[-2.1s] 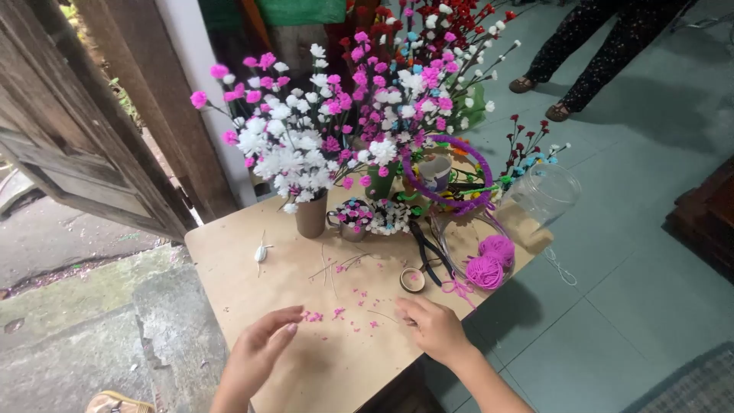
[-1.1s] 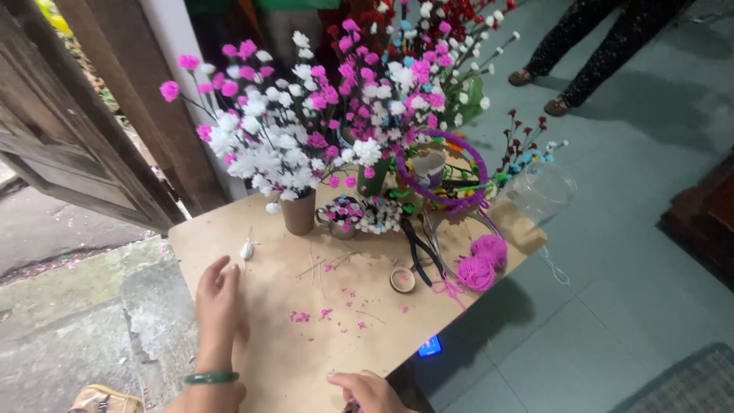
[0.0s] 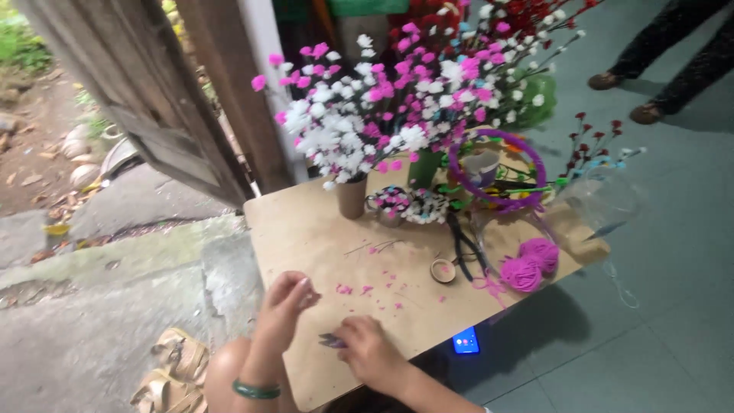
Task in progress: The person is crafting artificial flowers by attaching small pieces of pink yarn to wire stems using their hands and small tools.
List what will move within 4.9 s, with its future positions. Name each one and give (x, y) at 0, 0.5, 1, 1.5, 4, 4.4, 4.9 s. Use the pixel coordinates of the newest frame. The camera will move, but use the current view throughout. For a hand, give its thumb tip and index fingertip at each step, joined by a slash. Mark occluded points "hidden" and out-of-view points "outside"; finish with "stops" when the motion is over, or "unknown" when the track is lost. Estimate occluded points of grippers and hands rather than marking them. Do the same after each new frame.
purple thread snips: (333, 341) (347, 330) stops
brown floral tape roll: (443, 271) (443, 271) (443, 271) (443, 271) (443, 271) (435, 276) (432, 286)
left hand: (308, 283)/(307, 285) (354, 294)/(374, 312) (365, 316)/(366, 314) (359, 326)/(370, 330) (357, 355)/(365, 368) (417, 288)/(423, 291) (403, 318)/(406, 327)
right hand: (340, 350)/(336, 334) (371, 300)/(370, 310) (370, 306)/(368, 307) (367, 307)/(369, 309) (464, 232)/(467, 237) (432, 285)/(430, 287) (427, 298)/(426, 299)

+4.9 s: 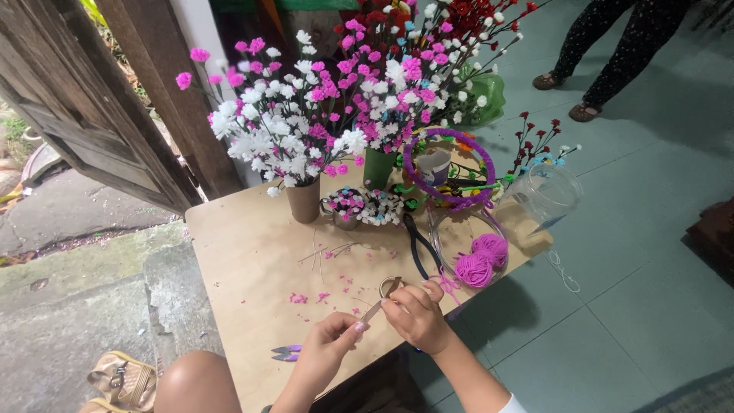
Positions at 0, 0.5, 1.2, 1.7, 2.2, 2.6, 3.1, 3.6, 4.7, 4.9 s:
brown floral tape roll: (390, 289) (383, 306) (355, 313) (351, 310) (355, 303) (344, 313) (351, 314) hidden hidden (373, 302)
left hand: (361, 325)/(365, 334) (364, 335)/(361, 345) (332, 316)/(340, 323) (346, 316)/(352, 320) (277, 316)/(297, 316) (366, 341)/(329, 304) (343, 330)/(344, 323) (335, 324)/(339, 321) (340, 321)/(347, 319) (338, 324)/(342, 315)
right hand: (385, 302)/(383, 304) (385, 325)/(362, 302) (360, 317)/(359, 320) (356, 313)/(354, 315) (361, 303)/(358, 303) (351, 313)/(349, 314) (356, 313)/(356, 317) (344, 324)/(344, 328) (347, 319)/(351, 325) (347, 318)/(346, 323)

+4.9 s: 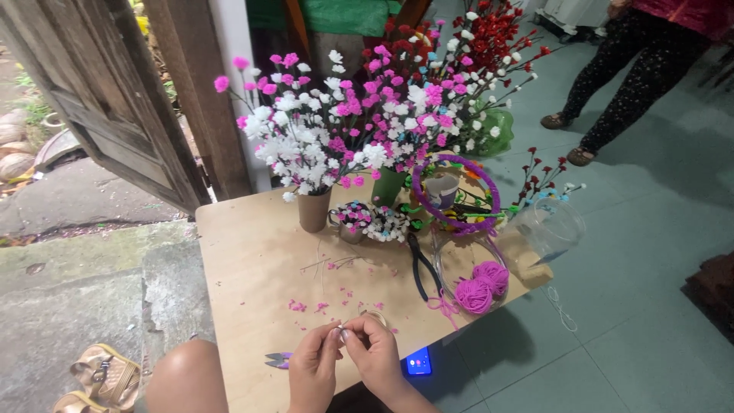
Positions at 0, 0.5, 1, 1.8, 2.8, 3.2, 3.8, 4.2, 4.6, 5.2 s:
white yarn bundle on wire stem: (339, 329) (333, 343) (332, 346) (335, 348) (334, 357) (334, 367) (343, 348) (343, 358) (338, 368) (345, 360)
brown floral tape roll: (373, 318) (370, 324) (370, 323) hidden (356, 349) hidden hidden hidden hidden hidden
left hand: (335, 336)/(340, 328) (328, 345)/(336, 338) (330, 351)/(334, 342) (336, 343)/(334, 343) (332, 360)/(338, 372) (338, 370)/(336, 379) (341, 348)/(338, 355) (346, 360)/(343, 370) (346, 370)/(337, 381) (351, 362)/(339, 373)
right hand: (345, 331)/(344, 336) (338, 343)/(339, 348) (339, 344)/(341, 350) (339, 342)/(340, 345) (342, 353)/(340, 357) (341, 365)/(341, 363) (348, 344)/(355, 349) (349, 352)/(341, 330) (344, 365)/(343, 366) (343, 350)/(353, 359)

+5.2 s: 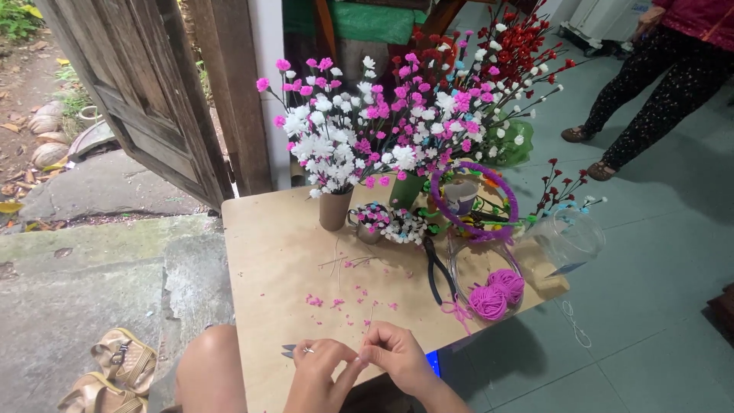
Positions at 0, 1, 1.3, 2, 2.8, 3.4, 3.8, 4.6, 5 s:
white yarn bundle on wire stem: (359, 357) (351, 364) (354, 363) (350, 364) (344, 363) (348, 370) (343, 366) (347, 356) (344, 353)
left hand: (364, 359)/(352, 369) (362, 365)/(352, 368) (357, 368)/(348, 376) (367, 362)/(349, 357) (360, 355)/(340, 361) (349, 379)/(334, 386) (346, 369)/(337, 357) (321, 350)/(332, 368) (354, 362)/(335, 343)
right hand: (358, 346)/(367, 356) (353, 350)/(365, 358) (361, 357)/(357, 361) (356, 352)/(362, 357) (350, 353)/(358, 362) (365, 360)/(352, 337) (357, 357)/(363, 366) (356, 352)/(364, 359) (357, 346)/(366, 354)

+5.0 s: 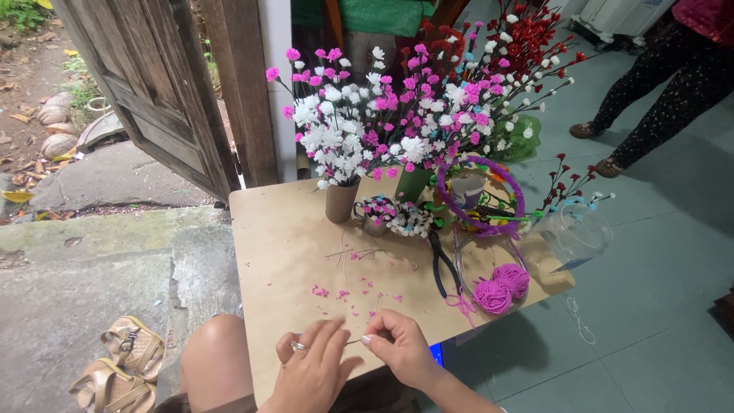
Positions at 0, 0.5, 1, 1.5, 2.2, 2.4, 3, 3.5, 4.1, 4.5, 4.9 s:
white yarn bundle on wire stem: (351, 343) (353, 355) (349, 346) (318, 365) (328, 383) (331, 391) (357, 365) (365, 389) (363, 377) (357, 391) (357, 400)
brown floral tape roll: hidden hidden hidden (411, 351) (462, 287) (468, 274) stops
left hand: (361, 352)/(343, 333) (337, 355)/(339, 368) (340, 333)/(340, 355) (301, 357)/(298, 375) (336, 380)/(332, 374) (341, 375)/(339, 366) (365, 370)/(351, 341) (370, 378)/(364, 355) (367, 375)/(360, 390) (368, 376)/(364, 389) (371, 382)/(371, 405)
right hand: (364, 337)/(373, 344) (363, 349)/(373, 354) (356, 343)/(365, 349) (389, 332)/(389, 338) (472, 226)/(468, 226) (481, 219)/(483, 213) (439, 292)/(441, 262) (368, 351)/(376, 291) (367, 350)/(376, 292) (366, 357)/(366, 301) (367, 370)/(368, 303)

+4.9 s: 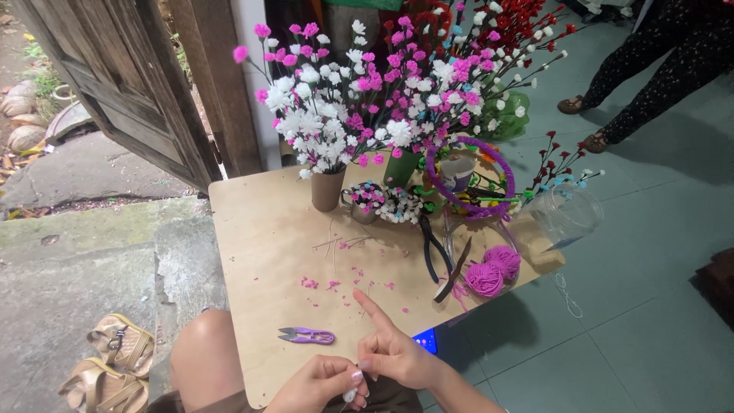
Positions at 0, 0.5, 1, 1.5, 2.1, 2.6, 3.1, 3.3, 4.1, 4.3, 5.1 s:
white yarn bundle on wire stem: (350, 392) (346, 390) (342, 335) (337, 340) (343, 344) (358, 349) (276, 366) (257, 372) hidden hidden (335, 350)
brown floral tape roll: (455, 267) (455, 267) (455, 267) (455, 267) (455, 267) (455, 267) (455, 267) (458, 268) (430, 293) (383, 342) (341, 352)
left hand: (364, 374)/(364, 395) (360, 373)/(356, 393) (329, 329)/(346, 318) (326, 332)/(334, 323) (361, 354)/(353, 336) (354, 352)/(352, 341) (268, 365)/(272, 368) (270, 371)/(274, 372) (289, 384)/(300, 381) (307, 370)/(314, 366) (329, 349)/(325, 351)
right hand: (359, 362)/(357, 293) (356, 350)/(347, 298) (348, 367)/(348, 328) (362, 335)/(356, 343) (363, 336)/(364, 347) (373, 339)/(376, 350) (492, 247)/(491, 243) (465, 241)/(472, 254) (447, 279)/(443, 273) (390, 324)/(392, 320) (339, 347)/(343, 311)

